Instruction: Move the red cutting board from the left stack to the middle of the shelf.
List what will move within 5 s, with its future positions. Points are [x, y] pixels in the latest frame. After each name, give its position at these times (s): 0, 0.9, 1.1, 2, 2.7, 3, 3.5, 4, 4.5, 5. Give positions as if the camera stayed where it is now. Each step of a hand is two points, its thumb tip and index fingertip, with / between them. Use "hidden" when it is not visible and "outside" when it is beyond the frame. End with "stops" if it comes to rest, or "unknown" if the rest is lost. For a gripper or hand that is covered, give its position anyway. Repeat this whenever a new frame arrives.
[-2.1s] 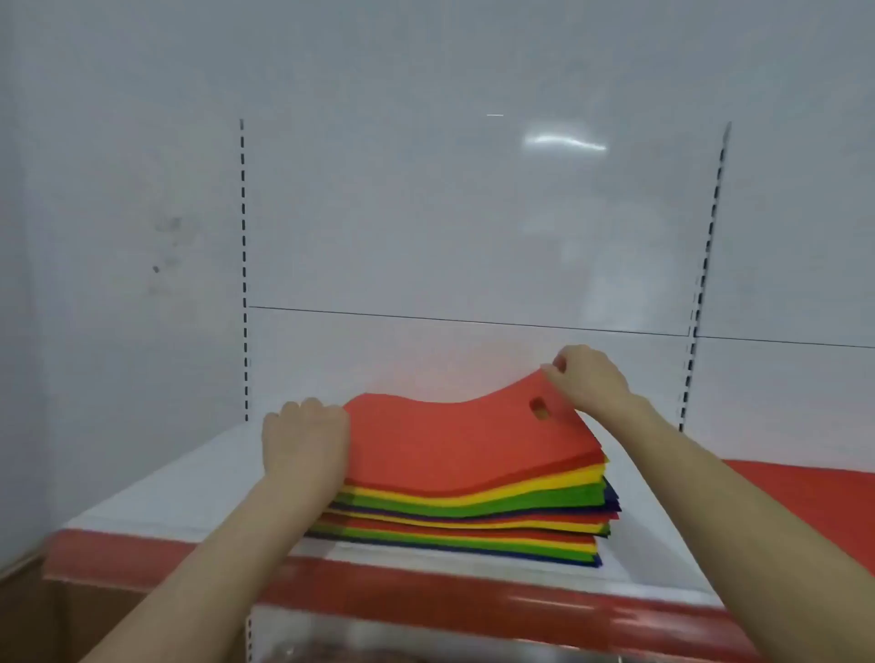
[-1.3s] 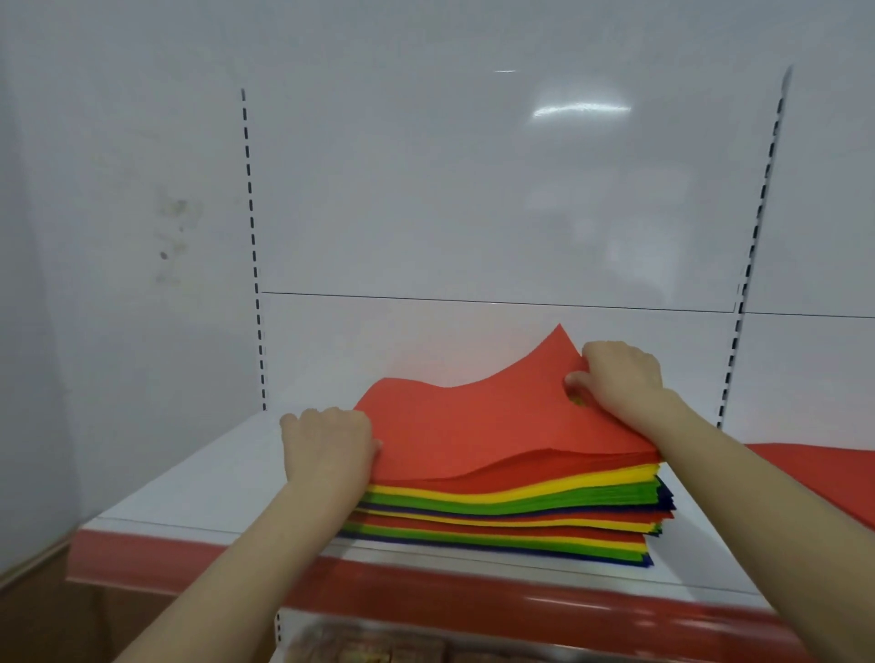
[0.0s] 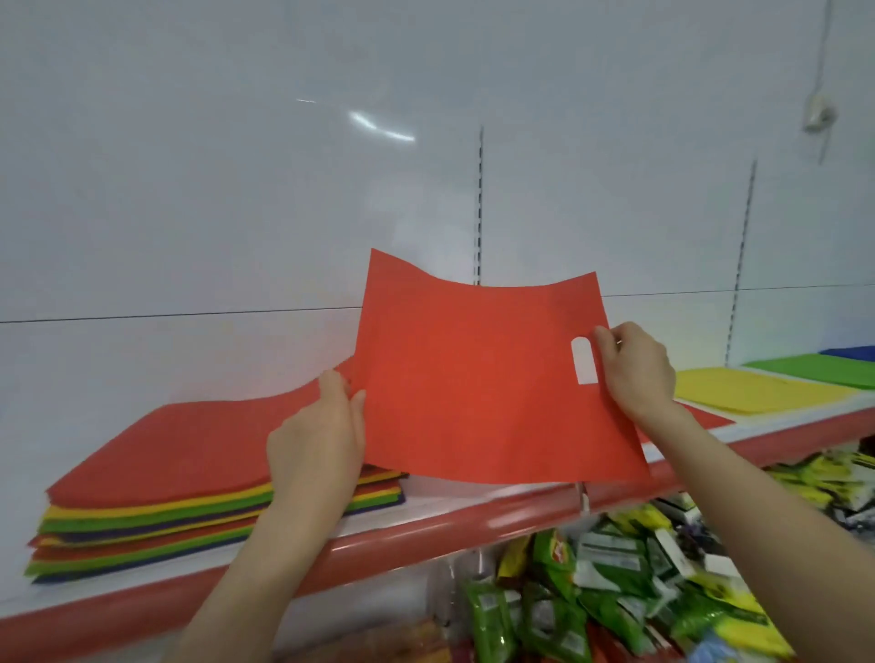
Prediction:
red flat bag with cut-out handle: [485, 380] [631, 365] [614, 363] [581, 428] [572, 432] [574, 431] [568, 409] stops
red flat bag with cut-out handle: [205, 444] [205, 444] [205, 444] [205, 444] [205, 444] [205, 444] [205, 444] [205, 444] [205, 444] [274, 434]
left hand: [358, 397]/[339, 403] [579, 368]/[565, 376] [559, 372]/[543, 383] [549, 425]/[537, 424] [544, 430]/[534, 427] [550, 440]/[541, 428] [573, 433]/[587, 431] [488, 434]/[470, 473] [186, 537]/[166, 559] [101, 446]/[82, 471]
right hand: [602, 322]/[606, 339] [756, 299]/[753, 310] [724, 293]/[719, 303] [649, 363]/[653, 370] [644, 381]/[643, 381] [646, 386]/[655, 393] [628, 343]/[630, 355] [508, 349]/[515, 367] [387, 347]/[400, 369] [355, 340]/[376, 353]

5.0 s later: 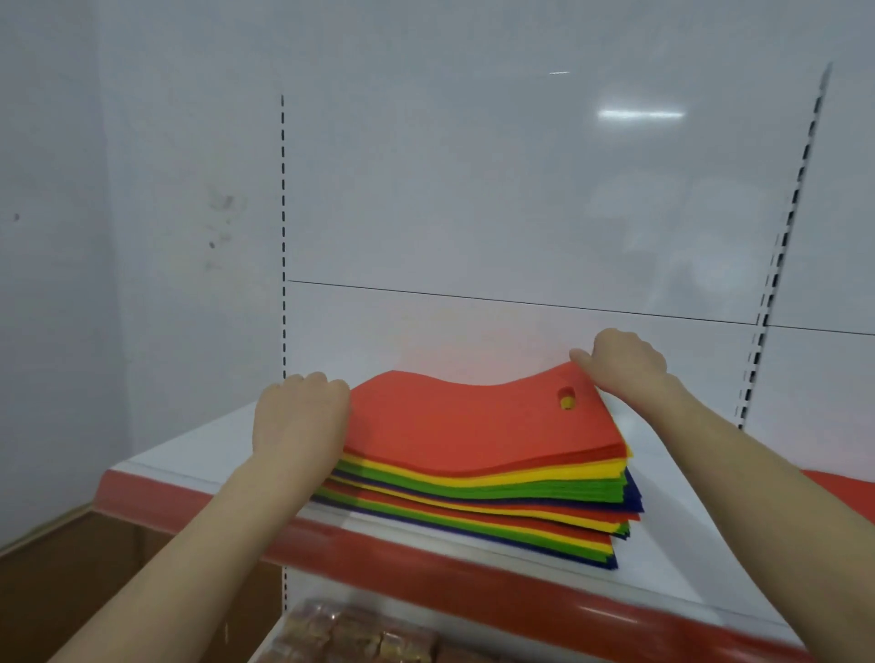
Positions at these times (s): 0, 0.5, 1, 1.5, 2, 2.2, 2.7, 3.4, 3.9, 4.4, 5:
red flat bag with cut-out handle: [472, 421] [480, 422] [474, 407] [518, 391] [827, 510] outside outside outside outside [851, 564] [848, 563]
left hand: [343, 394]/[327, 412] [356, 411]/[328, 403] [295, 469]/[301, 436] [324, 381]/[307, 396] [605, 449]/[587, 450] [830, 505]/[813, 513] outside outside outside outside/[870, 556] outside
right hand: [579, 346]/[604, 366] [575, 366]/[586, 362] [571, 323]/[588, 331] [667, 319]/[675, 338] outside outside outside outside outside outside outside

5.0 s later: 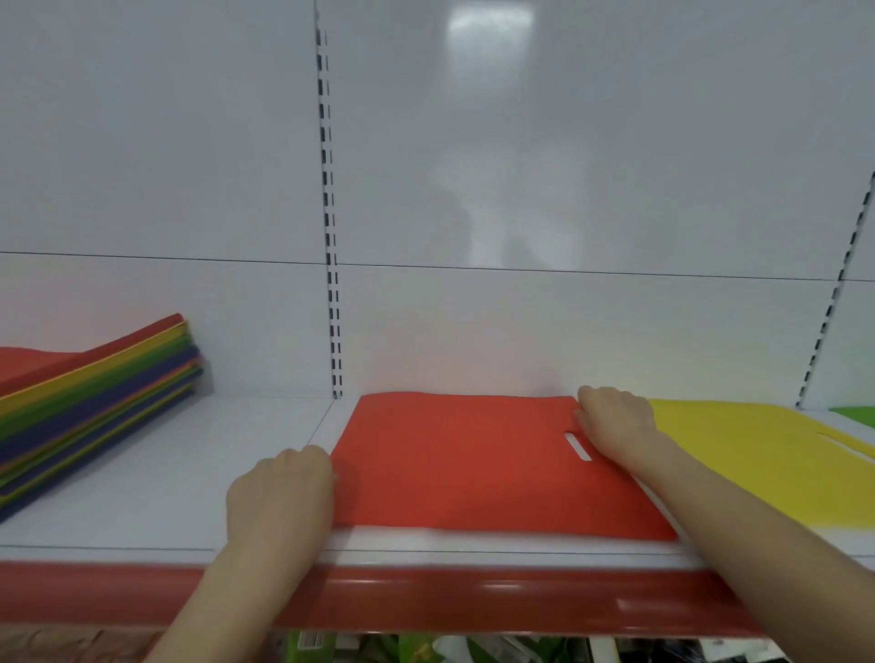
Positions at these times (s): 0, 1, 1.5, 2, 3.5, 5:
red flat bag with cut-out handle: [485, 461] [527, 419] stops
red flat bag with cut-out handle: [48, 362] [48, 362] [48, 362] outside [97, 386] [524, 372]
left hand: [330, 454]/[313, 454] outside outside outside outside [319, 379]/[302, 397]
right hand: [578, 398]/[589, 398] outside outside/[29, 326] [110, 313]/[124, 325] [145, 309]/[195, 325] [688, 298]/[709, 309]

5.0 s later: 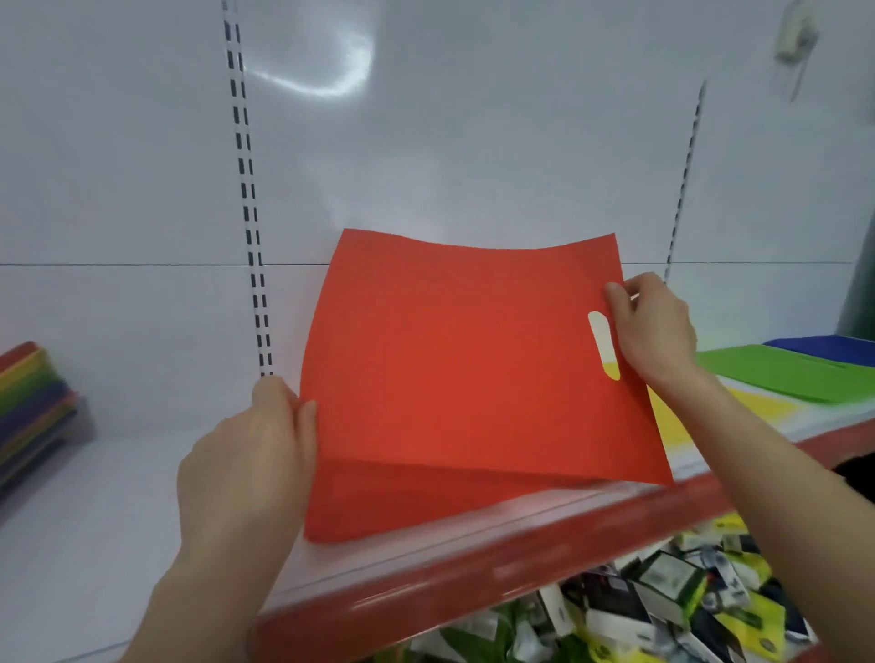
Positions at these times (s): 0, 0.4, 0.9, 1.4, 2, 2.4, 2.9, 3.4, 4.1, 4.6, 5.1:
red flat bag with cut-out handle: [472, 358] [440, 411] [427, 451] [424, 454] [406, 414] stops
red flat bag with cut-out handle: [14, 355] [14, 355] [14, 355] [14, 355] [14, 355] [14, 355] [14, 355] [14, 355] [99, 449] [87, 434] [122, 397]
left hand: [309, 390]/[288, 413] [330, 450]/[304, 471] [317, 475]/[294, 491] [318, 482]/[293, 489] [355, 473]/[328, 511] outside unknown
right hand: [614, 278]/[622, 287] [537, 306]/[545, 315] [524, 371]/[527, 370] [516, 381]/[523, 382] [434, 345]/[446, 370] [118, 422]/[180, 459] outside outside outside/[17, 342] outside outside/[28, 275]

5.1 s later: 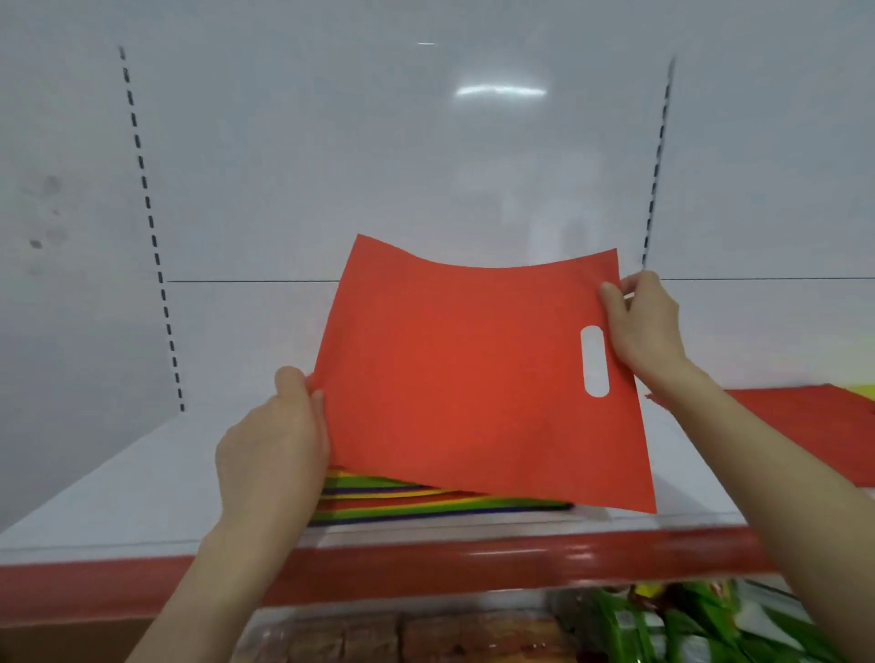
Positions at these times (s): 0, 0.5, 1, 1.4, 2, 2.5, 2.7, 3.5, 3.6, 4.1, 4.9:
red flat bag with cut-out handle: [479, 376] [762, 426] outside outside [785, 412] [757, 447] [750, 451] [723, 418] stops
left hand: [314, 408]/[297, 413] [618, 398]/[606, 403] outside [843, 389]/[819, 397] [766, 411]/[747, 422] [751, 437]/[728, 442] [748, 438]/[726, 441] [779, 450]/[798, 456] [799, 449]/[818, 460] [677, 505]/[682, 547] [314, 501]/[314, 500]
right hand: [607, 277]/[614, 287] outside outside outside outside [854, 372]/[844, 375] [853, 384]/[845, 384] outside [858, 332]/[859, 351] [680, 349]/[678, 372] [515, 309]/[530, 330]

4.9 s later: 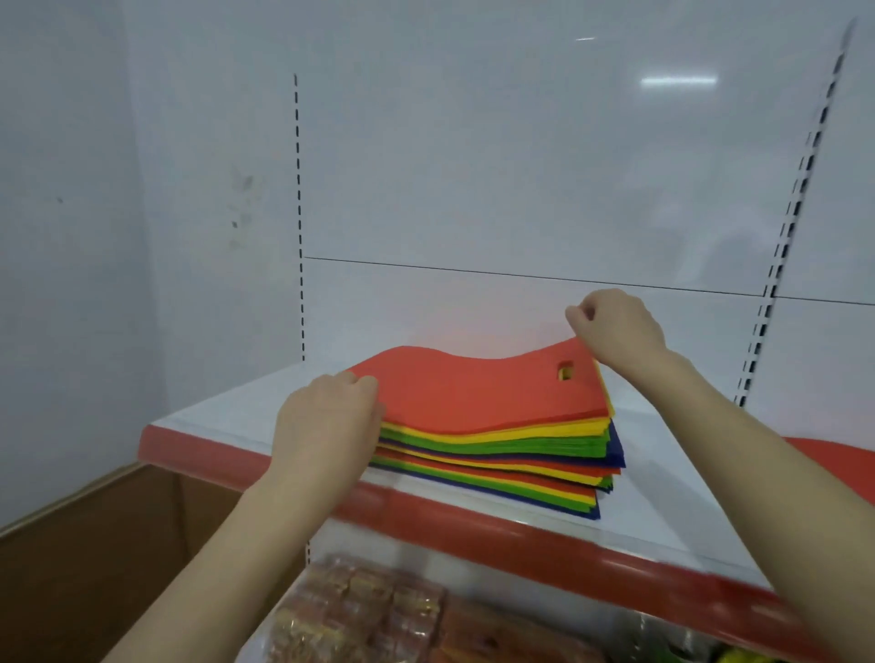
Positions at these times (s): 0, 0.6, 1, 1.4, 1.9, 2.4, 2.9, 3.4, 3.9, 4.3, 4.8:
red flat bag with cut-out handle: [472, 390] [484, 392] [486, 382] [467, 365] [634, 414] outside outside outside outside outside outside
left hand: [356, 440]/[350, 434] [365, 375]/[340, 367] [355, 372]/[331, 372] [325, 362]/[306, 373] [460, 374]/[438, 386] outside outside outside outside outside outside/[868, 520]
right hand: [583, 308]/[594, 331] [576, 344]/[596, 345] [577, 311]/[594, 312] [605, 279]/[614, 290] outside outside outside outside outside outside outside

